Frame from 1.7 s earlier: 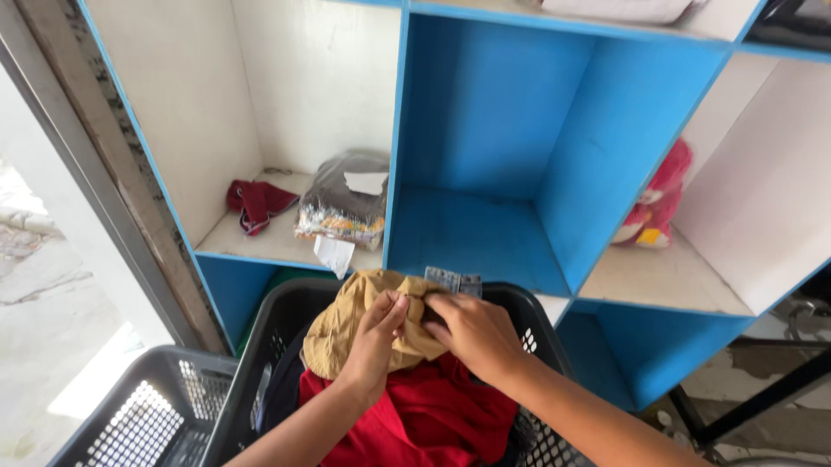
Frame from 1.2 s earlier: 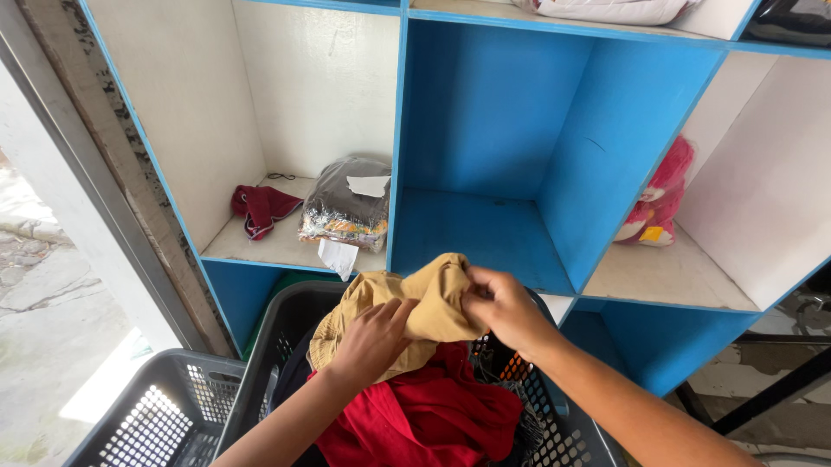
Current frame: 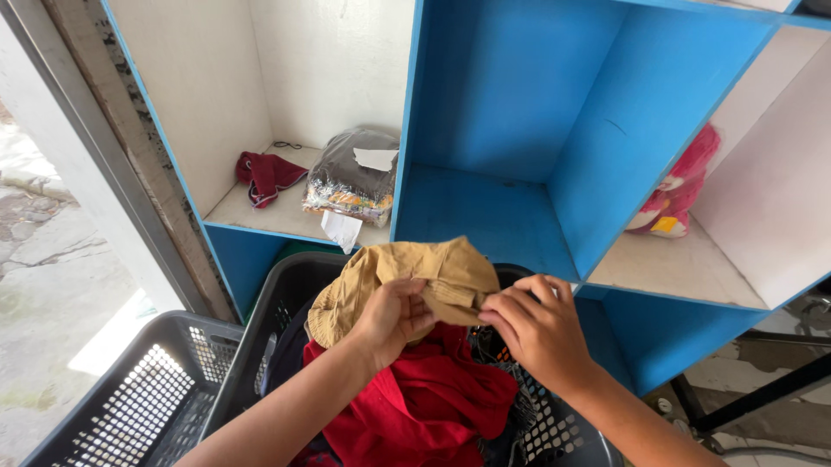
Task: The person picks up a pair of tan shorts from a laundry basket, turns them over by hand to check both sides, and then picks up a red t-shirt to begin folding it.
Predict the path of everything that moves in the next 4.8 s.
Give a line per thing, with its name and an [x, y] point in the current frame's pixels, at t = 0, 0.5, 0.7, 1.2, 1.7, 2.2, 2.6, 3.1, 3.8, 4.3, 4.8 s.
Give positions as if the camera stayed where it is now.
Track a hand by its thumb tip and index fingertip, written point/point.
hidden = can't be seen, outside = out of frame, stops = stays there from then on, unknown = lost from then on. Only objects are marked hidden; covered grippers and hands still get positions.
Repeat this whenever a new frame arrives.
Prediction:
tan child's pants: [396, 285] [398, 287] [403, 293] [427, 288] [410, 303] [398, 302] [432, 290] [435, 329] [402, 349] [402, 348] [432, 342]
left hand: [418, 274]/[434, 275] [468, 346]/[450, 274] [421, 313]/[426, 288] [373, 270]/[384, 259] [509, 353]/[501, 311] [482, 309]/[480, 289] [390, 281]/[354, 247] [418, 364]/[412, 350] [408, 300]/[404, 289] [407, 279]/[421, 275] [380, 283]/[373, 275]
right hand: [477, 315]/[487, 305] [491, 298]/[494, 295] [520, 289]/[524, 297] [593, 298]/[589, 322] [554, 312]/[539, 330] [514, 337]/[513, 276] [616, 279]/[625, 268] [480, 377]/[485, 296] [409, 379]/[421, 344] [408, 368]/[433, 322] [488, 303]/[508, 314]

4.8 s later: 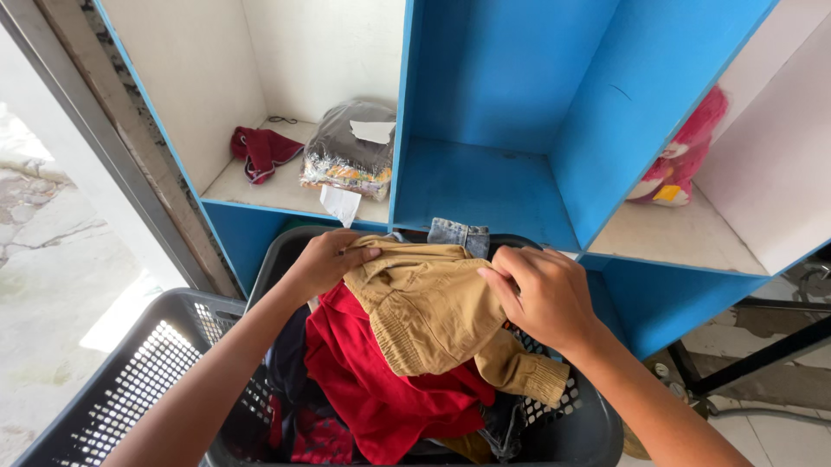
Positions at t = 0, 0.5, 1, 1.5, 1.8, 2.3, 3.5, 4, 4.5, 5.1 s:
tan child's pants: [428, 309] [404, 298] [424, 308] [436, 292] [427, 296] [406, 302] [442, 246] [447, 280] [439, 300] [446, 305]
left hand: [376, 251]/[368, 244] [379, 230]/[397, 230] [434, 322]/[392, 297] [379, 286]/[372, 257] [386, 250]/[383, 247] [375, 230]/[370, 249] [377, 236]/[355, 220] [426, 312]/[398, 299] [391, 259]/[414, 262] [414, 311]/[404, 288]
right hand: [485, 269]/[505, 280] [430, 312]/[458, 287] [430, 260]/[442, 268] [464, 237]/[469, 248] [419, 249]/[438, 239] [408, 268]/[398, 262] [543, 143]/[542, 146] [452, 336]/[456, 331] [424, 296]/[440, 286] [465, 268]/[476, 273]

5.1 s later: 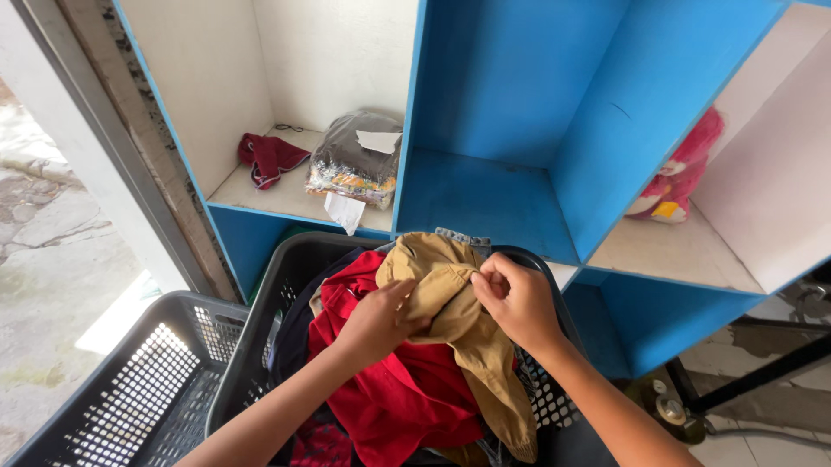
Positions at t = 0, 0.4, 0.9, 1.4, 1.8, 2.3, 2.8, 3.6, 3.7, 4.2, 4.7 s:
tan child's pants: [452, 311] [446, 319] [464, 304] [440, 287] [448, 320] [441, 324] [441, 325] [444, 321] [440, 325] stops
left hand: [420, 316]/[411, 293] [410, 285]/[418, 269] [425, 316]/[420, 242] [398, 257]/[374, 192] [445, 257]/[435, 248] [416, 248]/[438, 252] [423, 294]/[421, 269] [416, 296]/[416, 260] [429, 309]/[422, 271] [391, 293]/[405, 276] [396, 288]/[406, 267]
right hand: [473, 275]/[483, 280] [438, 296]/[449, 280] [464, 261]/[453, 253] [520, 220]/[516, 226] [464, 255]/[453, 251] [430, 284]/[435, 268] [451, 283]/[453, 281] [459, 252]/[462, 264] [456, 258]/[452, 270] [448, 295]/[441, 292] [457, 295]/[456, 294]

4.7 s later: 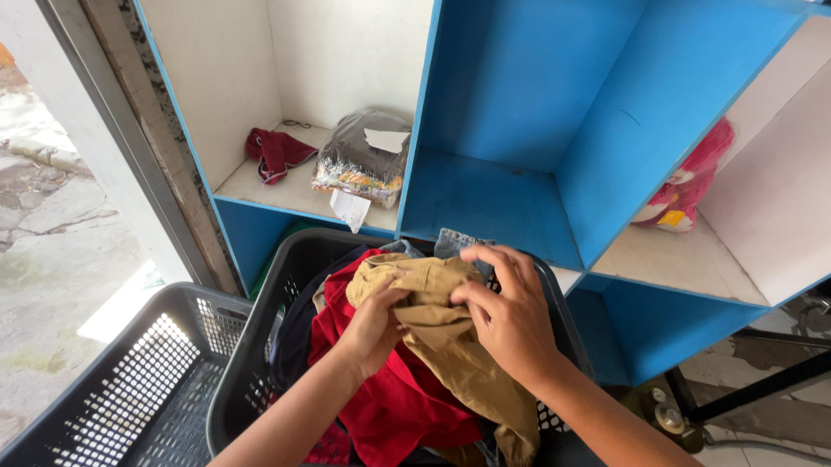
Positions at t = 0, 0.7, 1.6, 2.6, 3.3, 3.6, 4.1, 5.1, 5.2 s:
tan child's pants: [444, 331] [448, 331] [452, 327] [464, 329] [390, 275] [382, 262] [283, 254] [11, 430] [50, 419]
left hand: [402, 290]/[413, 268] [412, 322]/[411, 270] [490, 346]/[456, 269] [416, 321]/[402, 285] [321, 203]/[328, 199] [341, 289]/[340, 249] [220, 186]/[252, 180] outside [36, 432]/outside
right hand: [465, 298]/[465, 296] [476, 285]/[478, 274] [514, 281]/[519, 255] [627, 292]/[610, 266] [436, 262]/[425, 240] [401, 201]/[394, 160] [300, 259]/[343, 195] outside [27, 376]/outside

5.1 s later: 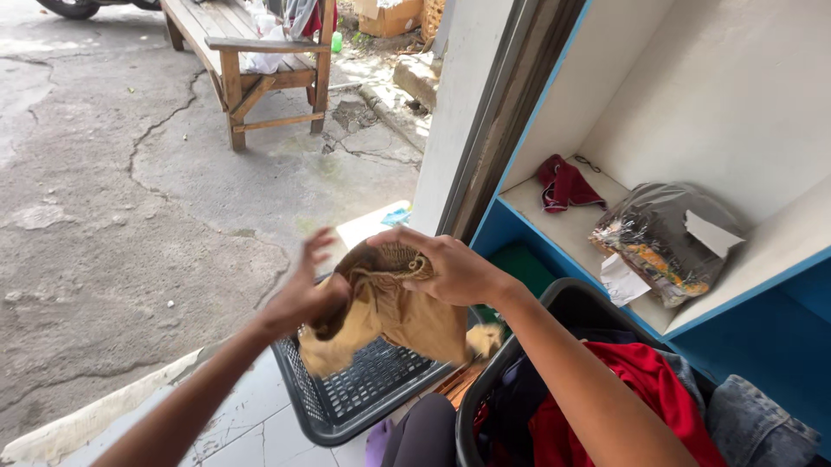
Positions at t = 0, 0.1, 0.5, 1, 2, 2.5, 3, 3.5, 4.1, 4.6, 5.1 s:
tan child's pants: [386, 309] [392, 306] [396, 270] [411, 222] [422, 319] [641, 355] stops
red t-shirt: [636, 402] [636, 402] [636, 402] [636, 402] [636, 402] [636, 402] [636, 402] [578, 424] [654, 447] [730, 449] outside
left hand: [353, 290]/[325, 232] [367, 306]/[359, 251] [384, 236]/[393, 241] [375, 297]/[338, 210] [384, 257]/[367, 244] [390, 267]/[369, 251] [516, 310]/[482, 239] [521, 422]/[540, 391] [612, 378]/[582, 352] [688, 260]/[712, 272] [758, 344]/[726, 297]
right hand: [398, 283]/[368, 237] [406, 275]/[381, 225] [399, 253]/[414, 219] [447, 246]/[430, 203] [431, 292]/[424, 271] [388, 261]/[393, 217] [559, 289]/[586, 243] outside/[605, 463] outside outside outside

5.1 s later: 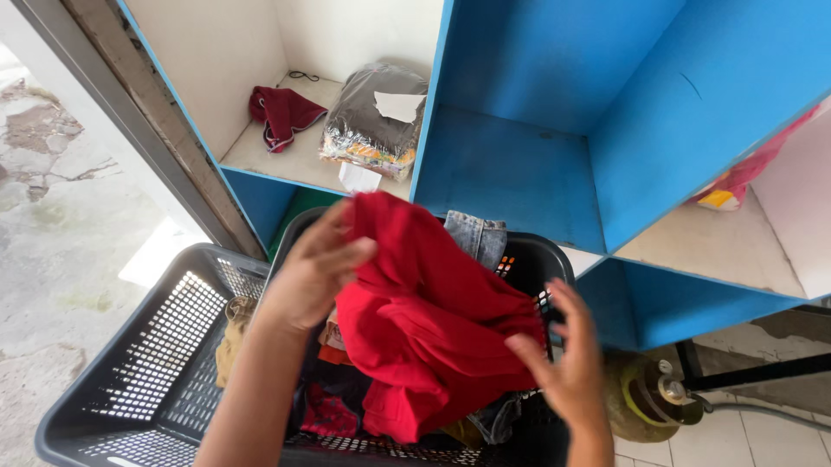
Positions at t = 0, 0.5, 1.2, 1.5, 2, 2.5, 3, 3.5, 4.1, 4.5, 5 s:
red t-shirt: [428, 318] [524, 287] [484, 288] [423, 287] [433, 292] [438, 294] [441, 322] [477, 360] [484, 375] [464, 369] [462, 371]
left hand: [365, 239]/[354, 201] [447, 345]/[430, 261] [393, 272]/[398, 235] [435, 369]/[406, 325] [378, 298]/[354, 260] [473, 399]/[472, 393] [381, 319]/[359, 286] [515, 330]/[509, 282] [436, 308]/[442, 310] [452, 331]/[441, 296] [445, 333]/[427, 322]
right hand: [509, 335]/[552, 282] [653, 232]/[655, 208] [607, 334]/[621, 300] [470, 372]/[458, 330] [478, 365]/[485, 357] [478, 331]/[485, 312] [465, 366]/[464, 355] [513, 322]/[524, 308] [511, 296]/[544, 280] [459, 321]/[463, 315] [461, 323]/[466, 315]

